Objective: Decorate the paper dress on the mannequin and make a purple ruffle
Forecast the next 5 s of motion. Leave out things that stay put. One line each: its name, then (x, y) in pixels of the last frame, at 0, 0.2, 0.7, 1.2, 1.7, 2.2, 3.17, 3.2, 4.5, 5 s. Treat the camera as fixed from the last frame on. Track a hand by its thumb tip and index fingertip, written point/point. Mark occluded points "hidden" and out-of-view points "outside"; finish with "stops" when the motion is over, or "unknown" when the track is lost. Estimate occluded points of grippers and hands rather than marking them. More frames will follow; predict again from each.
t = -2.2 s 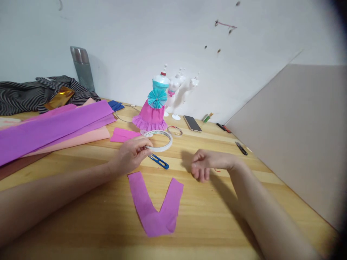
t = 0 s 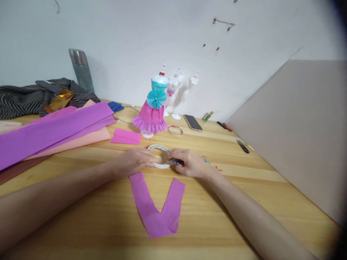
blue thread snips: (177, 161) (178, 160) (177, 159) (173, 160) (174, 160) (176, 148) (173, 150) stops
narrow purple crepe paper strip: (160, 220) (160, 220) (160, 220) (160, 220) (160, 220) (160, 220) (144, 218) (144, 219) (175, 182) (185, 168)
left hand: (154, 164)/(161, 165) (152, 159)/(162, 161) (134, 177)/(137, 181) (148, 160)/(147, 166) (147, 160)/(149, 163) (148, 162)/(148, 164) (147, 164)/(147, 165) (148, 164)/(147, 165) (146, 165)/(150, 170) unknown
right hand: (180, 164)/(168, 163) (181, 162)/(168, 161) (176, 162)/(164, 158) (169, 162)/(161, 157) (170, 163)/(161, 156) (176, 150)/(175, 137) (154, 224)/(168, 227) (156, 225)/(168, 229) (176, 187)/(177, 176) (184, 157)/(190, 172)

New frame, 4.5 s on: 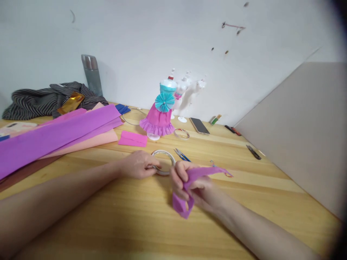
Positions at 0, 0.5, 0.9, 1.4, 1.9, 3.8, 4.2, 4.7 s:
white double-sided tape roll: (163, 162) (166, 163) (170, 164) (175, 165) (168, 161) (166, 157) (169, 159) (165, 158)
narrow purple crepe paper strip: (187, 188) (199, 174) (194, 175) (197, 191) (178, 180) (220, 224) (184, 202) (179, 198)
right hand: (187, 192)/(187, 181) (195, 162)/(201, 178) (201, 180)/(196, 185) (187, 179)/(191, 188) (177, 177)/(183, 184) (195, 197)/(199, 205) (172, 173)/(179, 184) (172, 167)/(176, 175)

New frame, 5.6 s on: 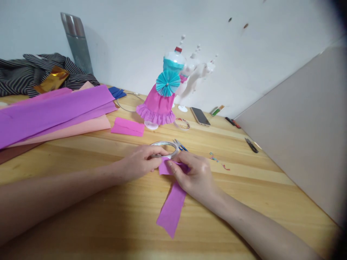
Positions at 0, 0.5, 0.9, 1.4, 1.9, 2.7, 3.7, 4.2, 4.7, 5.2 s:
white double-sided tape roll: (164, 150) (164, 151) (163, 149) (162, 143) (158, 141) (159, 150) (163, 152) stops
narrow purple crepe paper strip: (175, 195) (175, 195) (174, 194) (180, 191) (188, 177) (182, 175) (191, 195) (190, 196) (190, 197) (189, 198)
left hand: (165, 160)/(170, 162) (164, 160)/(168, 164) (161, 156)/(164, 160) (157, 150)/(159, 156) (155, 148)/(155, 155) (159, 157)/(157, 163) (164, 159)/(165, 168) (160, 162)/(161, 165) (158, 162)/(155, 169) (163, 159)/(158, 167)
right hand: (170, 160)/(174, 170) (170, 162)/(172, 170) (171, 162)/(171, 169) (174, 167)/(176, 171) (191, 188)/(206, 191) (184, 167)/(175, 171) (171, 166)/(175, 174) stops

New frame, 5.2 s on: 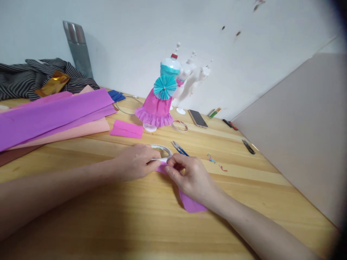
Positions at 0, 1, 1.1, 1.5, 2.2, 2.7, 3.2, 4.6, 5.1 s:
white double-sided tape roll: (159, 154) (157, 147) (157, 149) (162, 153) (162, 154) (162, 155) hidden (160, 145) (158, 140)
narrow purple crepe paper strip: (186, 199) (181, 185) (182, 184) (177, 169) (179, 171) (179, 175) (179, 174) (178, 187) (175, 196)
small purple paper scrap: hidden hidden hidden hidden hidden hidden hidden (166, 159) (160, 149)
left hand: (161, 161)/(156, 169) (159, 154)/(161, 158) (160, 155)/(161, 159) (164, 158)/(155, 166) (165, 160)/(159, 168) (166, 163)/(159, 170) unknown
right hand: (168, 166)/(171, 174) (175, 163)/(169, 167) (178, 163)/(170, 166) (170, 163)/(169, 169) (169, 163)/(171, 168) (169, 163)/(174, 168) (168, 164)/(173, 169) (165, 180)/(168, 187) (170, 164)/(169, 170)

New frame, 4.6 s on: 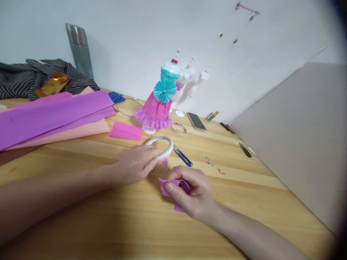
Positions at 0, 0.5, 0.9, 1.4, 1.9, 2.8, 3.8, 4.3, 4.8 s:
white double-sided tape roll: (159, 147) (158, 142) (157, 143) (152, 142) (152, 143) (160, 151) (163, 149) (160, 144) (162, 149)
narrow purple crepe paper strip: (177, 189) (173, 199) (178, 204) (178, 204) (178, 204) (178, 204) (178, 204) (175, 201) (192, 215)
small purple paper scrap: (165, 162) (159, 151) (161, 152) (153, 187) (187, 146) stops
left hand: (159, 158)/(163, 164) (156, 149)/(159, 156) (158, 152)/(161, 155) (156, 156)/(151, 163) (155, 153)/(152, 159) (159, 157)/(158, 162) (153, 150)/(153, 158) (151, 147)/(156, 153) (149, 148)/(153, 155)
right hand: (165, 182)/(168, 190) (170, 166)/(168, 173) (164, 162)/(163, 158) (159, 184)/(164, 195) (194, 138)/(188, 135) (175, 152)/(174, 153) (175, 152)/(176, 156) (162, 178)/(170, 180) (192, 216)/(184, 208)

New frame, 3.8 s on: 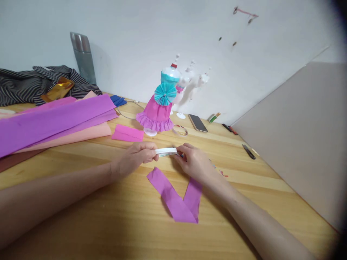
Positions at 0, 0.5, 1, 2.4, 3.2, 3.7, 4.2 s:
white double-sided tape roll: (165, 152) (161, 146) (163, 151) (166, 157) (167, 159) (166, 160) (165, 157)
narrow purple crepe paper strip: (179, 207) (177, 204) (193, 218) (182, 175) (179, 173) stops
left hand: (154, 153)/(154, 161) (152, 149)/(157, 155) (150, 151)/(154, 157) (165, 166)/(164, 173) (166, 164)/(169, 169) (167, 167)/(161, 175) (159, 164)/(154, 170)
right hand: (177, 154)/(177, 158) (163, 180)/(171, 183) (192, 219)/(185, 211) (174, 170)/(177, 178) (175, 166)/(178, 174) stops

